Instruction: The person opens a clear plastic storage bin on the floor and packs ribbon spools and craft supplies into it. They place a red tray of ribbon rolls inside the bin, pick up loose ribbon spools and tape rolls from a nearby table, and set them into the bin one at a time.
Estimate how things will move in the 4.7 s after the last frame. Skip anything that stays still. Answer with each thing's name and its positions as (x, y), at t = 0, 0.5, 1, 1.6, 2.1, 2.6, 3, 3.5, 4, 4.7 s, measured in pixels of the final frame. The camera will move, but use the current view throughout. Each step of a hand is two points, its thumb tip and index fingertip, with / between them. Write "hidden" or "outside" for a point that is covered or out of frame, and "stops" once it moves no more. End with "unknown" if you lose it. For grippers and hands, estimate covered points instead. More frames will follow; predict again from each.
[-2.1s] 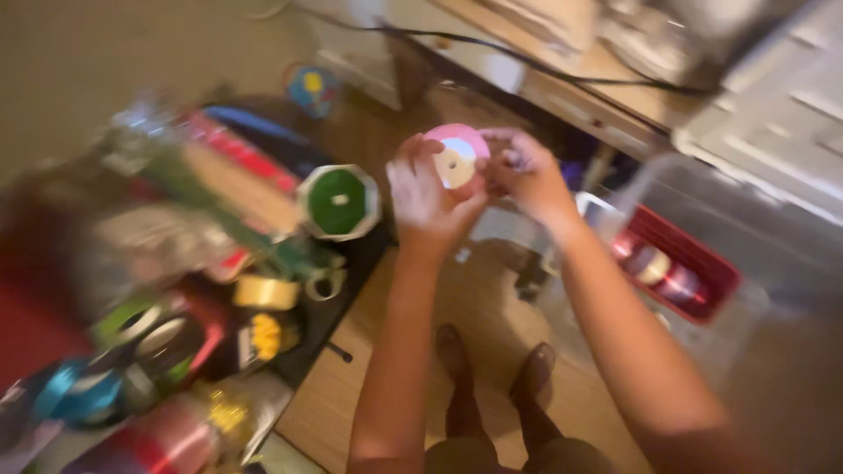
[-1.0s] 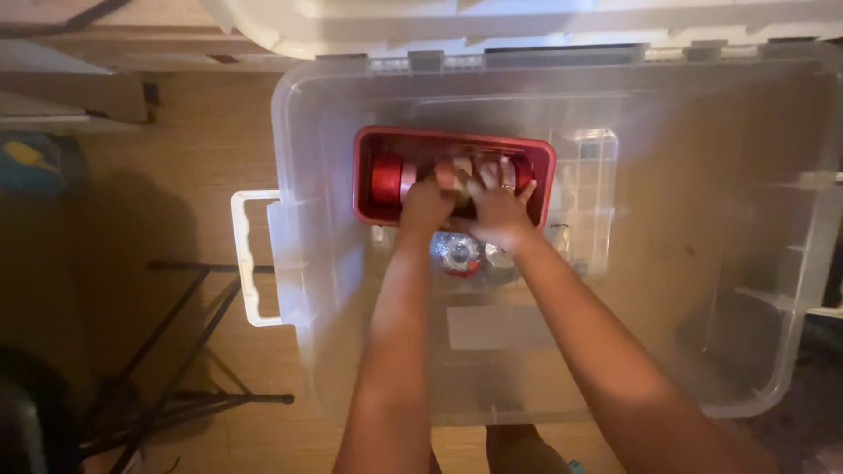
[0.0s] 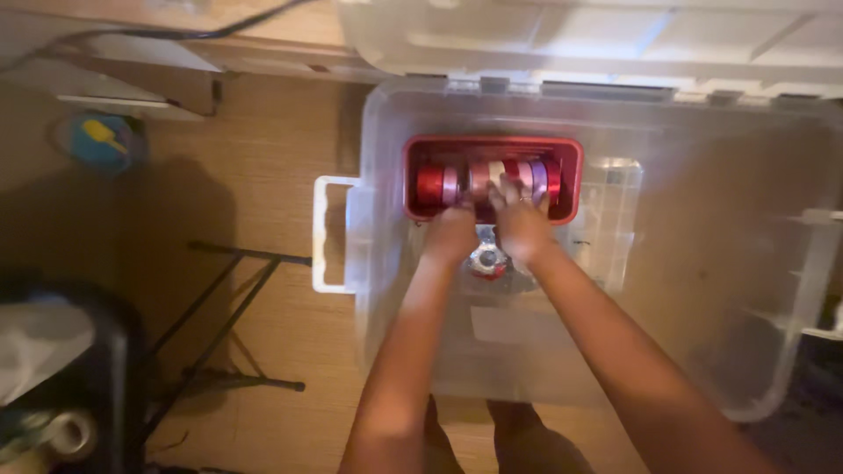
purple ribbon spool: hidden outside outside outside outside (504, 180) (489, 177) (482, 189) (478, 176) (478, 176)
left hand: (465, 229)/(465, 195) (285, 301)/(274, 275) outside outside outside (419, 202)/(422, 192) (466, 203)/(468, 189) (484, 236)/(474, 185) (484, 231)/(470, 186) (487, 227)/(476, 183)
right hand: (504, 228)/(491, 182) (283, 298)/(258, 273) outside outside outside (520, 183)/(536, 162) (489, 187)/(496, 165) (485, 200)/(487, 169) (487, 207)/(495, 171) (500, 201)/(508, 171)

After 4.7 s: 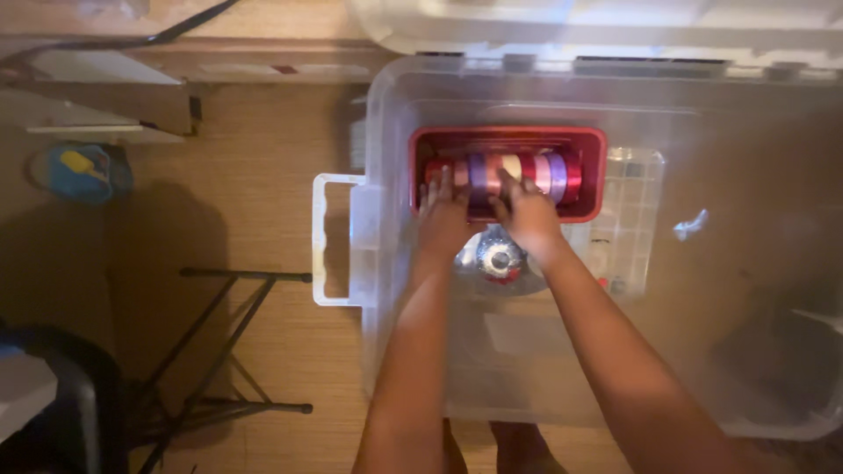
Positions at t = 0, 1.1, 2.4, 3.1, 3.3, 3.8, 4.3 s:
left hand: (483, 228)/(468, 183) outside outside outside outside outside outside
right hand: (495, 201)/(502, 169) outside outside outside outside outside outside

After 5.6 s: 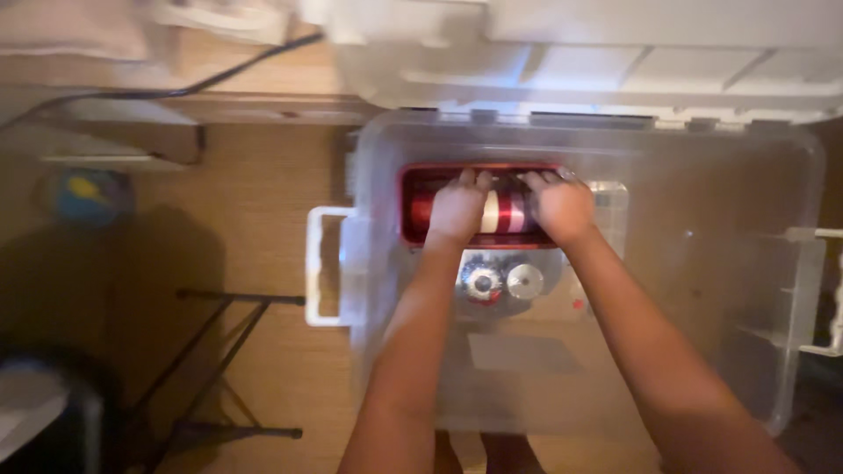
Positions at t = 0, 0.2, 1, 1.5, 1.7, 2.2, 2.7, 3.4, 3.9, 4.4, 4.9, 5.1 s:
dark green tape roll: (433, 215) (482, 178) (482, 188) stops
olive green tape roll: outside outside outside outside outside outside outside (399, 226) (440, 172) (442, 182) (444, 192) (444, 192)
bright green tape roll: hidden hidden hidden hidden hidden hidden outside (487, 223) (514, 201) (460, 190) (435, 211) (417, 224)
left hand: (478, 191)/(481, 184) (480, 191)/(483, 181) (478, 211)/(481, 185) (220, 370)/(207, 341) outside/(57, 453) (117, 469)/(117, 461) outside/(90, 468) (411, 230)/(409, 214) (452, 185)/(450, 183) (453, 228)/(449, 199) (422, 238)/(419, 214) (425, 258)/(411, 222)
right hand: (525, 195)/(529, 182) (527, 194)/(525, 181) (498, 221)/(506, 184) (251, 352)/(217, 318) (127, 449)/(71, 429) outside (85, 447)/(62, 441) (497, 212)/(508, 196) (519, 205)/(522, 190) (479, 203)/(476, 186) (429, 220)/(438, 203) (421, 232)/(429, 218)

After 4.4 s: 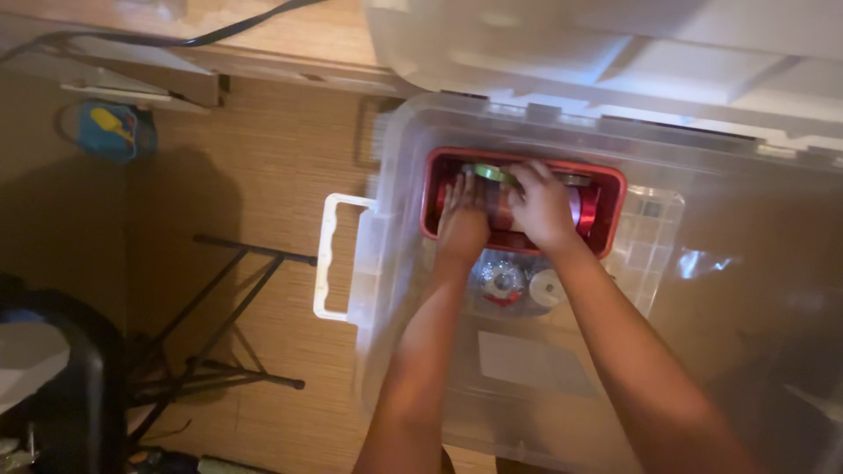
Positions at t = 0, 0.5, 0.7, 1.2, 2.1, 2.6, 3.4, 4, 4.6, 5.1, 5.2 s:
bright green tape roll: (491, 172) (462, 192) (442, 204) (440, 207) (253, 357) (147, 415) (157, 396) (165, 382) stops
left hand: (478, 211)/(478, 179) (444, 220)/(444, 194) (445, 241)/(434, 202) (453, 251)/(434, 223) (243, 410)/(216, 384) (170, 423)/(163, 419) outside outside outside outside outside
right hand: (510, 189)/(509, 170) (453, 201)/(465, 184) (444, 214)/(454, 199) (447, 226)/(449, 218) (256, 369)/(261, 337) outside/(114, 473) outside outside outside outside outside

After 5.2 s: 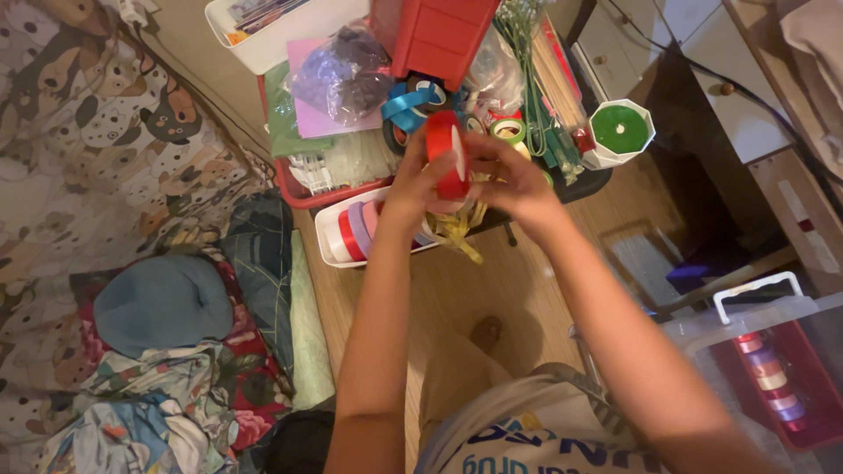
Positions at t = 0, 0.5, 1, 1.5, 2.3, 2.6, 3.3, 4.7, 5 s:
red ribbon spool: (447, 155) (396, 154) (455, 173) (627, 163) outside outside outside outside outside
white plastic bag of stuffing: hidden hidden hidden hidden outside outside outside outside (841, 152)
left hand: (449, 153)/(437, 119) (423, 163)/(372, 129) (482, 201)/(422, 136) (590, 175)/(589, 131) outside outside outside outside (817, 140)/outside
right hand: (474, 189)/(468, 139) (480, 187)/(473, 158) (465, 176)/(465, 158) (641, 169)/(647, 146) outside outside outside outside outside

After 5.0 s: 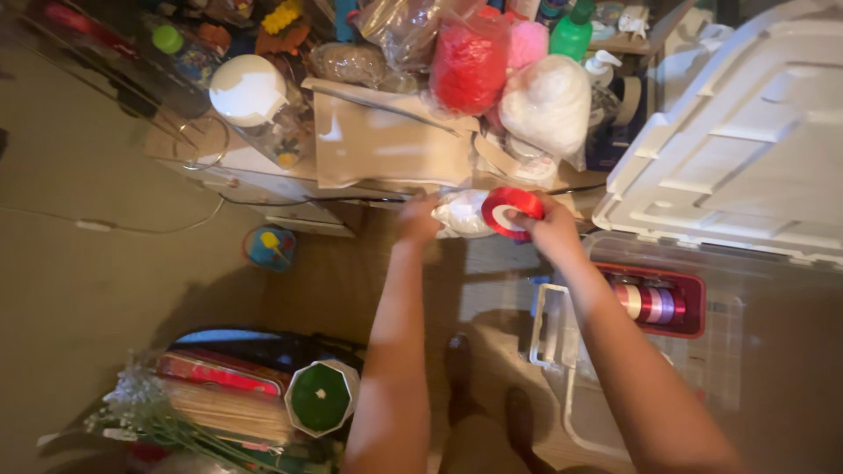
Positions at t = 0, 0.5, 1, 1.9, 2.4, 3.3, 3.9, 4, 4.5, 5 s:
red ribbon spool: (512, 213) (554, 148) (560, 134) outside outside outside outside outside outside outside
white plastic bag of stuffing: (462, 213) (480, 39) (508, 49) hidden hidden hidden hidden hidden hidden hidden
left hand: (442, 226)/(439, 192) (458, 85)/(447, 70) (490, 42)/(453, 43) (335, 382)/(335, 371) outside outside outside outside outside outside
right hand: (509, 212)/(516, 199) (571, 148)/(567, 121) (571, 138)/(567, 115) (383, 364)/(369, 347) outside outside outside outside outside outside

